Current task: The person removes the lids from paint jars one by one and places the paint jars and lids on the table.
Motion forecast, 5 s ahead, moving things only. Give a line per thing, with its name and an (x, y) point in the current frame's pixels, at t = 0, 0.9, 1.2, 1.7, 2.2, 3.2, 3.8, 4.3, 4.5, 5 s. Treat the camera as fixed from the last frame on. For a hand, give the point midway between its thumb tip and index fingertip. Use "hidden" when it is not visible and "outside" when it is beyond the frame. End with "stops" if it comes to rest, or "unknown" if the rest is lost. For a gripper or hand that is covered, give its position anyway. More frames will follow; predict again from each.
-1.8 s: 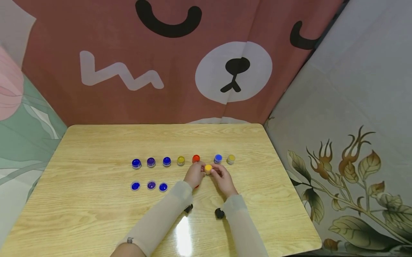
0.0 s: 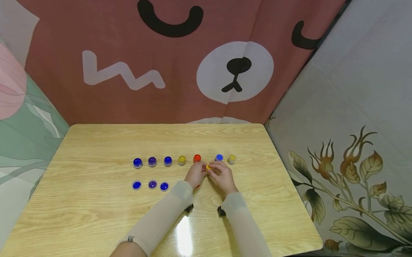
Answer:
bright yellow paint jar: (208, 171) (208, 170) (208, 170) (208, 170) (210, 170) (210, 165) (210, 161) stops
bright yellow jar lid: (209, 166) (209, 167) (209, 167) (210, 167) (215, 165) (213, 181) (210, 184) stops
right hand: (210, 169) (211, 167) (211, 167) (213, 168) (217, 164) (217, 177) (214, 181) (212, 183) (212, 182) (220, 176)

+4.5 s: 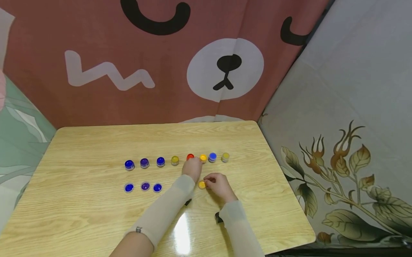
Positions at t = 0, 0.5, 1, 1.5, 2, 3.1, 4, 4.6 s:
light blue paint jar: (212, 158) (212, 158) (212, 158) (212, 158) (213, 158) (215, 169) stops
light blue jar lid: (212, 156) (212, 156) (212, 156) (212, 156) (213, 155) (215, 167) stops
left hand: (202, 164) (207, 168) (213, 164) (212, 164) (213, 164) (214, 167) stops
right hand: (206, 181) (214, 174) (220, 165) (220, 163) (219, 162) (219, 170) stops

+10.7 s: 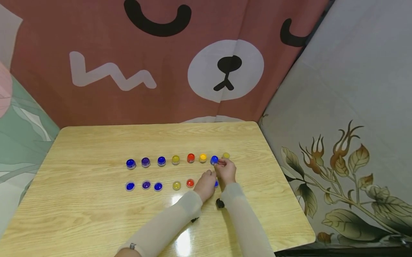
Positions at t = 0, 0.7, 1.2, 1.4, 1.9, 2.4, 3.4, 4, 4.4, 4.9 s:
olive yellow paint jar: (226, 157) (226, 157) (226, 157) (226, 157) (226, 157) (226, 157) (227, 162) (227, 169) stops
olive yellow jar lid: (226, 155) (226, 155) (226, 155) (226, 155) (226, 155) (226, 155) (227, 159) (227, 167) stops
left hand: (216, 180) (216, 181) (217, 182) (219, 180) (226, 167) (228, 164) (228, 164) stops
right hand: (218, 163) (218, 162) (220, 163) (223, 164) (233, 163) (232, 159) (231, 162) (231, 169) stops

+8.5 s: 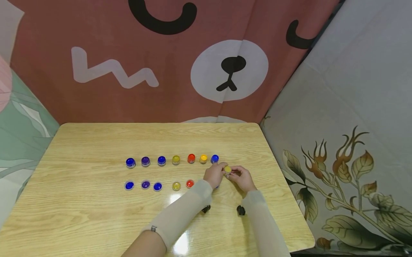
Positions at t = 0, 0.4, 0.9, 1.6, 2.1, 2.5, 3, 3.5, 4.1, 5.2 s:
olive yellow paint jar: (227, 172) (227, 172) (227, 172) (227, 171) (227, 172) (227, 173) (228, 172) (228, 170) (228, 165) (226, 159)
olive yellow jar lid: (227, 168) (227, 168) (227, 169) (227, 168) (228, 169) (228, 169) (227, 168) (224, 169) (226, 178) hidden
left hand: (229, 168) (227, 169) (228, 170) (228, 167) (232, 169) (231, 171) (232, 168) (228, 169) (231, 182) (233, 186)
right hand: (230, 173) (230, 173) (229, 173) (230, 173) (230, 173) (229, 173) (229, 172) (229, 172) (231, 168) (229, 161)

